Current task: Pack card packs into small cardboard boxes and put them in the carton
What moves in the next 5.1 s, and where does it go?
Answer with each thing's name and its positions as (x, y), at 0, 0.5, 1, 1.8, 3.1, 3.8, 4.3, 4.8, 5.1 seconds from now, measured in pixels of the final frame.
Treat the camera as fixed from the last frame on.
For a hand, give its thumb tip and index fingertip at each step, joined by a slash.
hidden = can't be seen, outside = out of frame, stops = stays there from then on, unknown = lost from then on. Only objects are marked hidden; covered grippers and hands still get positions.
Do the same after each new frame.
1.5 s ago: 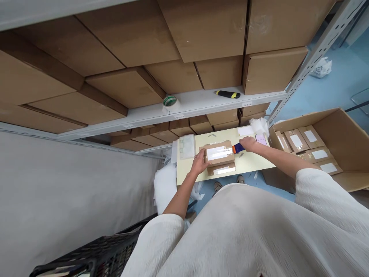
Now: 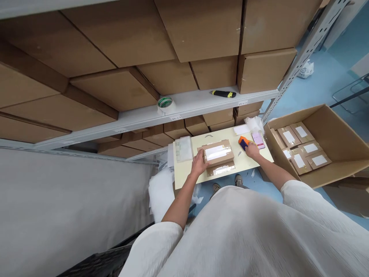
small cardboard box: (218, 154) (218, 155) (218, 154) (214, 143) (210, 145) (209, 149) stops
left hand: (210, 162)/(203, 148) (210, 163)/(203, 149) (211, 152)/(199, 143) (198, 143)/(193, 137) (193, 147)/(188, 145) (200, 153)/(201, 148) (205, 165)/(203, 156) stops
right hand: (246, 147)/(249, 144) (244, 150)/(247, 146) (221, 148)/(229, 137) (228, 138)/(231, 131) unknown

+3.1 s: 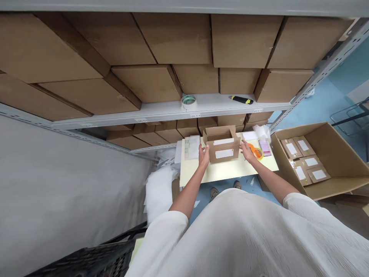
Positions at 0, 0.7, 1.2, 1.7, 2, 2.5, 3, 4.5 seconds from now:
left hand: (207, 145)/(200, 143) (212, 152)/(214, 147) (215, 165)/(213, 155) (214, 164)/(213, 155) (213, 162)/(212, 154) (184, 153)/(183, 149) (181, 155)/(177, 153) unknown

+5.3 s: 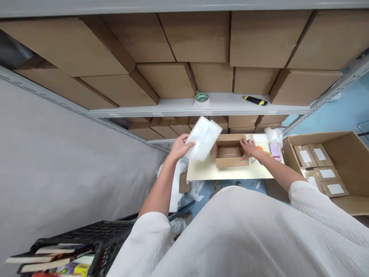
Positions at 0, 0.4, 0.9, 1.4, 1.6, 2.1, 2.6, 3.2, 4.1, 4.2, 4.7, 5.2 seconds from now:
blue and orange tape dispenser: (260, 152) (260, 152) (260, 152) (260, 152) (260, 152) (260, 152) (260, 152) (260, 152) (263, 152) (262, 146) (235, 142) (235, 142)
bubble-wrapped card pack: (208, 141) (230, 145) (231, 152) (231, 152) (231, 152) (231, 152) hidden hidden hidden hidden hidden hidden
white foam sheet: (198, 138) (228, 143) hidden hidden hidden hidden hidden hidden hidden hidden hidden hidden
left hand: (194, 143)/(192, 138) (222, 143)/(224, 139) (217, 140)/(221, 138) (211, 150)/(213, 143) (214, 164)/(219, 149) (219, 152)/(216, 145) (221, 155)/(216, 145) (226, 158)/(228, 149) stops
right hand: (240, 160)/(238, 139) (242, 158)/(242, 137) (246, 149)/(245, 136) (251, 141)/(251, 137) (246, 146)/(247, 137) (245, 141)/(245, 143) (245, 145)/(244, 145) (249, 152)/(249, 146) (264, 155)/(264, 154) (265, 150)/(264, 149) (241, 141)/(239, 140) (239, 149)/(244, 141)

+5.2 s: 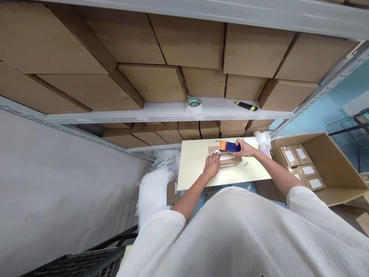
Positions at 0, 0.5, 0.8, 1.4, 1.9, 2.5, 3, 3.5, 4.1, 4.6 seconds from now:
blue and orange tape dispenser: (230, 147) (240, 147) (241, 147) (242, 148) (232, 150) (224, 149) stops
left hand: (219, 163)/(221, 155) (218, 158)/(221, 154) (222, 147)/(222, 145) (230, 148)/(225, 144) (216, 151)/(211, 146) (198, 157)/(191, 154) (203, 158)/(198, 156) (209, 159)/(206, 158) (208, 159)/(208, 153) (215, 160)/(214, 147)
right hand: (234, 153)/(238, 146) (243, 155)/(246, 146) (244, 155)/(246, 146) (244, 155)/(246, 147) (239, 157)/(239, 148) (234, 154)/(234, 146) (232, 155)/(233, 146) (234, 153)/(231, 146) (231, 154)/(230, 145) (234, 154)/(231, 149)

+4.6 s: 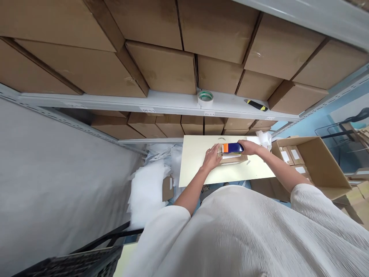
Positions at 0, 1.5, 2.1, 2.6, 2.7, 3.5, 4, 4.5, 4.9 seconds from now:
small cardboard box: (231, 155) (229, 153) (228, 153) (228, 153) (227, 153) (227, 154) (228, 155) (228, 154) (222, 154)
blue and orange tape dispenser: (232, 148) (258, 148) (251, 151) (249, 152) (248, 152) (254, 155) (253, 158) stops
left hand: (221, 157)/(220, 144) (219, 157)/(219, 146) (220, 158)/(217, 145) (221, 157)/(218, 145) (221, 157)/(218, 145) (220, 158)/(218, 146) (219, 159)/(219, 148) (234, 157)/(238, 148) (251, 150)/(254, 145)
right hand: (241, 152)/(238, 147) (269, 154)/(265, 149) (261, 156)/(256, 150) (256, 156)/(252, 149) (254, 157)/(251, 150) (255, 158)/(257, 157) (252, 161)/(254, 160) (261, 161)/(261, 161) (265, 150)/(263, 149)

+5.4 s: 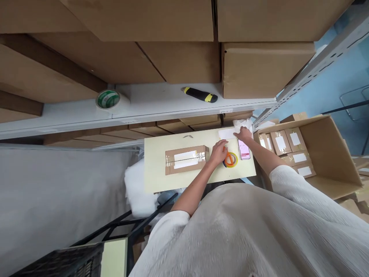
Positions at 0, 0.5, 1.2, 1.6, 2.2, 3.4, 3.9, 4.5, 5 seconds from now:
white shipping label: (227, 134) (228, 134) (230, 126) (228, 125) (229, 125) (214, 133) (200, 140) (182, 161) (186, 161)
left hand: (225, 148)/(229, 142) (226, 144)/(229, 140) (231, 134)/(231, 127) (230, 134)/(230, 127) (229, 136)/(229, 128) (206, 137)/(203, 133) (195, 142)/(190, 133) (169, 158)/(170, 153) (175, 164)/(171, 157)
right hand: (235, 134)/(240, 131) (237, 133)/(237, 134) (231, 132)/(234, 132) (232, 133)/(232, 131) (230, 134)/(231, 132) (241, 134)/(238, 133) (224, 139)/(224, 137) (192, 159)/(194, 158) (196, 160)/(196, 154)

